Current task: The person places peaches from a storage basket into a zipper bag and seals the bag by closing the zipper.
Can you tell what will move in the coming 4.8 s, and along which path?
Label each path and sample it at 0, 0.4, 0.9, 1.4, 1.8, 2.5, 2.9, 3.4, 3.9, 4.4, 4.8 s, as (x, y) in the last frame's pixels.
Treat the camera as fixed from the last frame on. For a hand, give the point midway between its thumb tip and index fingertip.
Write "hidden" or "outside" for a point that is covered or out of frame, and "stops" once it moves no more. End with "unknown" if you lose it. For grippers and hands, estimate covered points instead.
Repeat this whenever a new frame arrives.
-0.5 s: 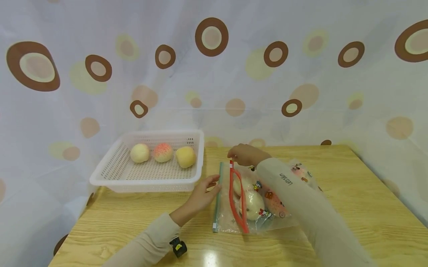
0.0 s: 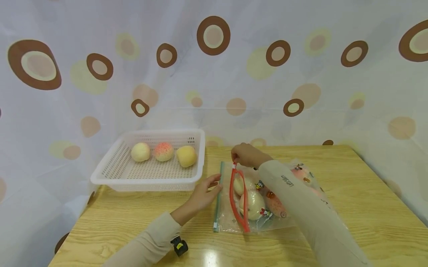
left hand: (226, 178) (231, 174) (241, 163) (241, 163) (239, 164) (243, 186) (244, 195) (245, 208) (244, 225) (238, 207) (242, 207)
right hand: (238, 160) (240, 159) (242, 159) (243, 159) (241, 158) (244, 151) (245, 150) (249, 144) (249, 144) (258, 146) (305, 157)

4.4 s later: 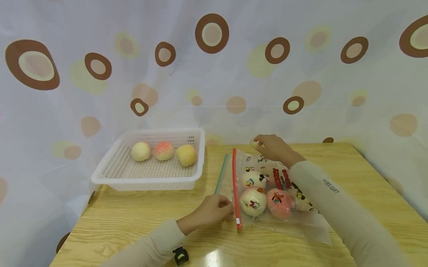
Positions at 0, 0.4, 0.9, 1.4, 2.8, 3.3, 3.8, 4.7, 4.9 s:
red-zipper cartoon bag of peaches: (276, 190) (277, 190) (276, 189) (274, 189) hidden (348, 174) (348, 172) (344, 170) (340, 171)
green-zipper dinosaur bag: (227, 185) (227, 185) (227, 185) (227, 185) (227, 185) (227, 185) (227, 185) (227, 185) (271, 195)
right hand: (258, 145) (305, 155) (301, 172) (303, 172) unknown

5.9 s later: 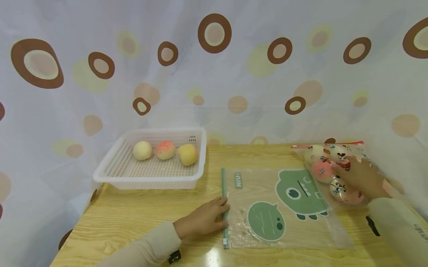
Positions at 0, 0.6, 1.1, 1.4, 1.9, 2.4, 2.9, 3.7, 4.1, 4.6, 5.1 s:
left hand: (234, 211) (223, 198) (212, 193) (211, 193) (211, 193) (214, 194) (227, 194) (228, 196) (225, 196) (230, 199) (229, 199)
right hand: (338, 161) (316, 159) (252, 192) (237, 201) (232, 206) (240, 203) (241, 201) (256, 197) (288, 190) (276, 191) (256, 194)

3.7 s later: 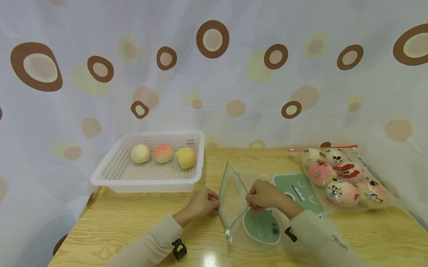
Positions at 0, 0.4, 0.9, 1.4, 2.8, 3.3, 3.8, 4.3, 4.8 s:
left hand: (225, 199) (223, 200) (228, 202) (226, 202) (205, 149) (198, 145) (197, 154) (192, 155) (194, 157)
right hand: (253, 200) (284, 193) (273, 195) (253, 197) (251, 198) stops

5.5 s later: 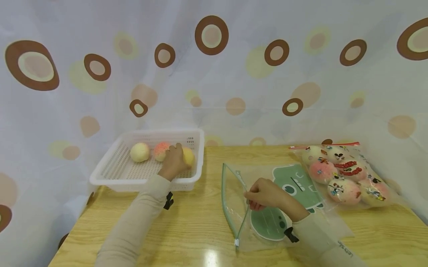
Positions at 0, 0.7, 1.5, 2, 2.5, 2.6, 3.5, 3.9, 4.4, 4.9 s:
yellow peach: (187, 157) (203, 152) (234, 202) (235, 206) (244, 207) (244, 207) (249, 208) stops
left hand: (192, 157) (210, 152) (238, 198) (241, 202) (243, 197) (242, 197) (244, 200) (244, 201) (238, 195) (218, 171)
right hand: (250, 197) (251, 195) (252, 194) (253, 193) (255, 191) stops

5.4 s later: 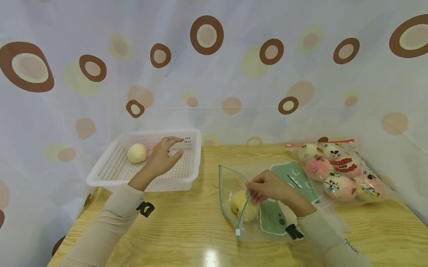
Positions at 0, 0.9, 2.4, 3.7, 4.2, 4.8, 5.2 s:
pink-red peach: (154, 150) (154, 150) (162, 151) (164, 158) (177, 147) (211, 176) (224, 182)
left hand: (190, 146) (174, 127) (173, 154) (173, 157) (185, 147) (217, 175) (230, 181)

